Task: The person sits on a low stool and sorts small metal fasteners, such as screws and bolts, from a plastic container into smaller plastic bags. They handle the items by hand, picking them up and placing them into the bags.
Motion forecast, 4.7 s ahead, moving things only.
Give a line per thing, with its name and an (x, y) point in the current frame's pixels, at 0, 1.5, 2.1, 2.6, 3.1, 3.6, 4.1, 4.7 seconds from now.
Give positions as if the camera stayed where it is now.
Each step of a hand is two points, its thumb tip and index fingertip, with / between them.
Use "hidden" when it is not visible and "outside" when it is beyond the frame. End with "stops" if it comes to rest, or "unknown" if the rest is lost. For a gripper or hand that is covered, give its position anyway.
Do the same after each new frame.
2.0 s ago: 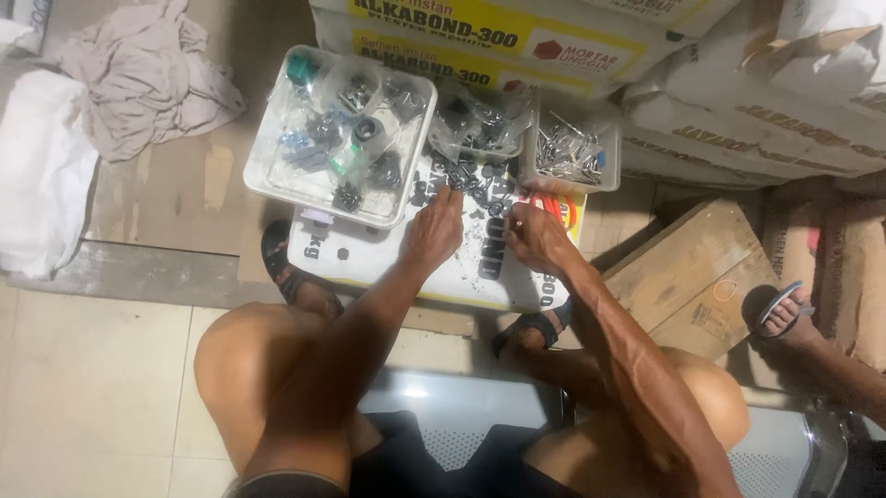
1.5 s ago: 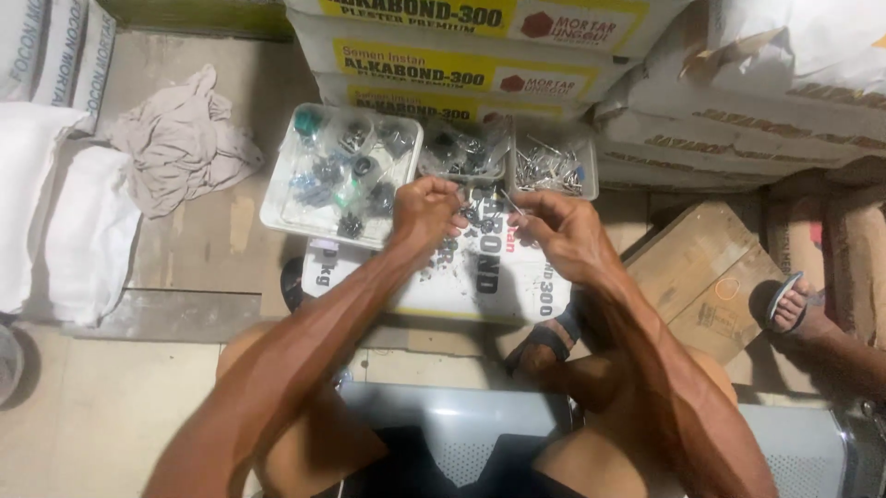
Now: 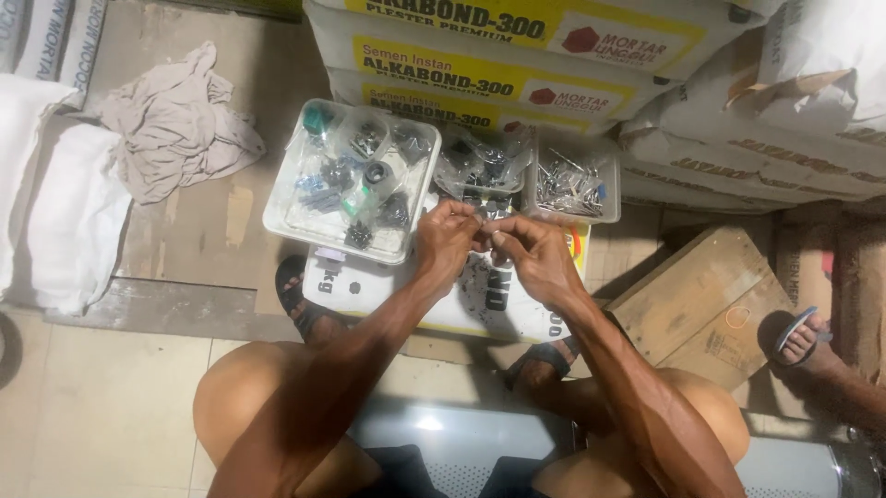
silver metal screw: hidden hidden (499, 235) (491, 238) (491, 247) (492, 237) (500, 244) (528, 222)
left hand: (475, 218)/(471, 211) (494, 276)/(481, 263) (485, 247)/(505, 229) (475, 242)/(481, 247) (479, 249)/(481, 255) (487, 237)/(484, 239) (485, 237)/(485, 238) (465, 243)/(462, 245)
right hand: (497, 237)/(483, 231) (514, 261)/(516, 235) (507, 235)/(501, 234) (501, 236)/(494, 230) (495, 249)/(487, 239) (497, 246)/(493, 235) (503, 256)/(496, 247) (525, 267)/(523, 257)

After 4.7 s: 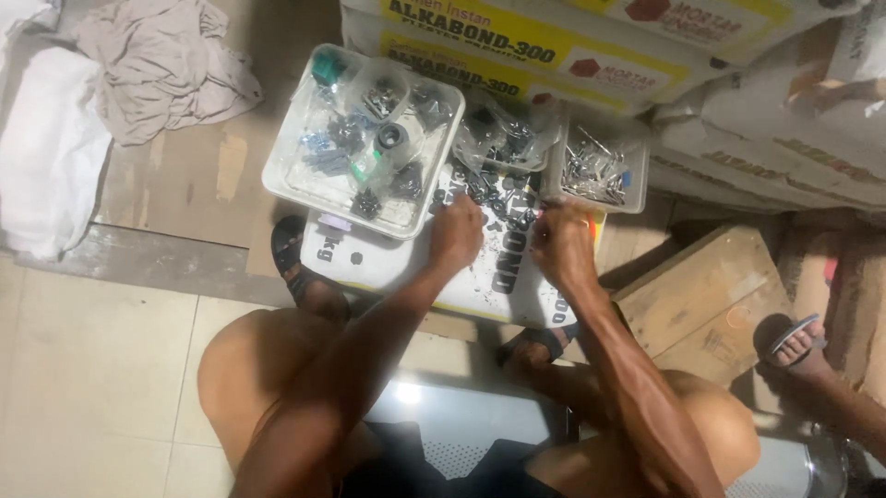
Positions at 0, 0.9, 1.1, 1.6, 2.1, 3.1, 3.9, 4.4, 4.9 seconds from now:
silver metal screw: hidden hidden (519, 214) (508, 219) (514, 212) (548, 229) hidden hidden hidden
left hand: (479, 220)/(474, 221) (482, 235)/(483, 227) (494, 234)/(504, 209) (489, 229)/(494, 236) (498, 215)/(497, 210) (477, 217)/(479, 217) (471, 226)/(471, 234) (469, 222)/(470, 228) (496, 230)/(508, 210)
right hand: (539, 250)/(538, 240) (515, 234)/(523, 223) (527, 222)/(525, 209) (521, 226)/(515, 219) (514, 220)/(514, 213) (534, 223)/(527, 218) (540, 231)/(537, 220) (511, 230)/(515, 220) (532, 227)/(529, 214)

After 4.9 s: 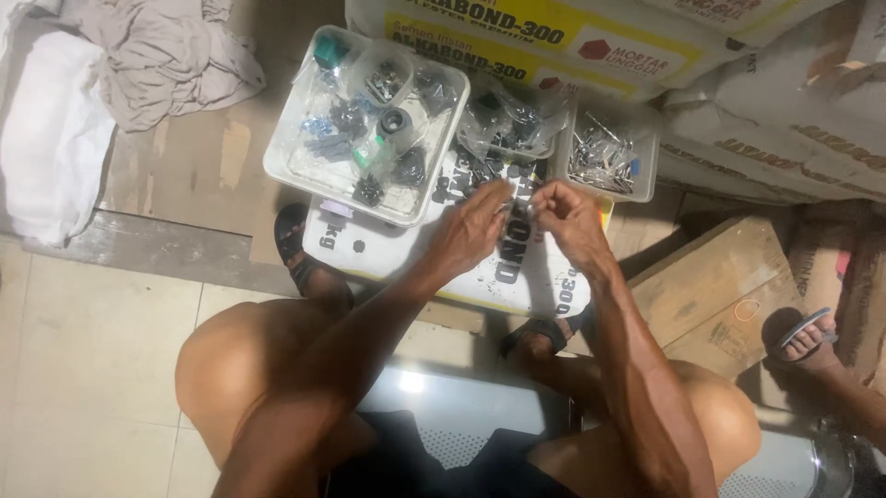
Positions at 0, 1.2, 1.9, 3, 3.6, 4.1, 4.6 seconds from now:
left hand: (499, 220)/(511, 199) (502, 203)/(500, 198) (472, 201)/(477, 210) (473, 205)/(471, 214) (496, 219)/(503, 219) (492, 213)/(492, 226) (495, 200)/(499, 181)
right hand: (536, 216)/(532, 203) (517, 209)/(518, 202) (531, 213)/(538, 206) (509, 219)/(507, 213) (515, 215)/(512, 215) (513, 214)/(515, 207) (515, 203)/(516, 191)

